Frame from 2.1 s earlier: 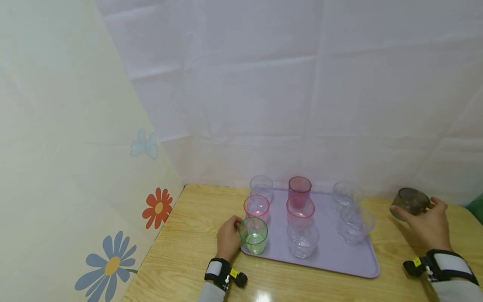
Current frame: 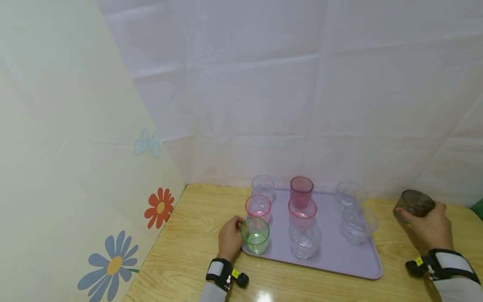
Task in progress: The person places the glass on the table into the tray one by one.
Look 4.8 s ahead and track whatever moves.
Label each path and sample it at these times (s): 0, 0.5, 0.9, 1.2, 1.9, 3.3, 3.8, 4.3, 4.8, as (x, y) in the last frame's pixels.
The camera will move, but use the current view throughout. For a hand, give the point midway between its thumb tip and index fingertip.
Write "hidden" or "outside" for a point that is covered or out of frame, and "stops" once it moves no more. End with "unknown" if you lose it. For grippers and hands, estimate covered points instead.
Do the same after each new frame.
dark smoky gray glass: (414, 206) (413, 208) (413, 209) (412, 209) (408, 210) (406, 216) (404, 219) (403, 221) (402, 223)
right hand: (431, 207) (431, 207) (431, 208) (431, 208) (426, 208) (423, 214) (422, 216) (421, 219) (420, 221)

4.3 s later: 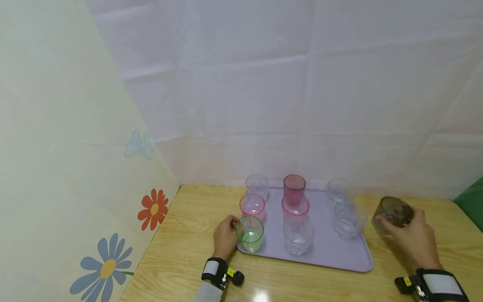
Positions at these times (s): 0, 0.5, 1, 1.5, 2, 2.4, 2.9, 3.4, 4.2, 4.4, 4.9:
dark smoky gray glass: (392, 216) (390, 217) (390, 219) (389, 222) (389, 225) (390, 228) (390, 232) (385, 234) (380, 238) (378, 240) (373, 243)
right hand: (409, 212) (407, 214) (406, 216) (404, 219) (404, 222) (406, 226) (405, 229) (399, 233) (392, 237) (391, 239) (386, 242)

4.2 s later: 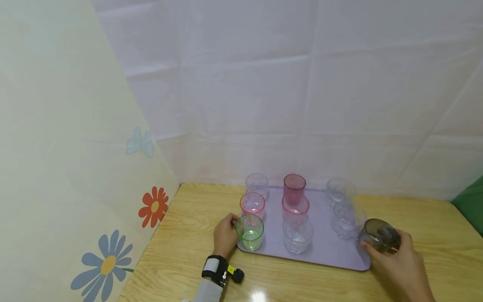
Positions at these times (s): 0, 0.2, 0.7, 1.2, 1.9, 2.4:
dark smoky gray glass: (378, 237) (376, 239) (371, 242) (364, 245) (357, 247) (356, 246)
right hand: (390, 237) (389, 238) (385, 242) (375, 244) (367, 245) (368, 245)

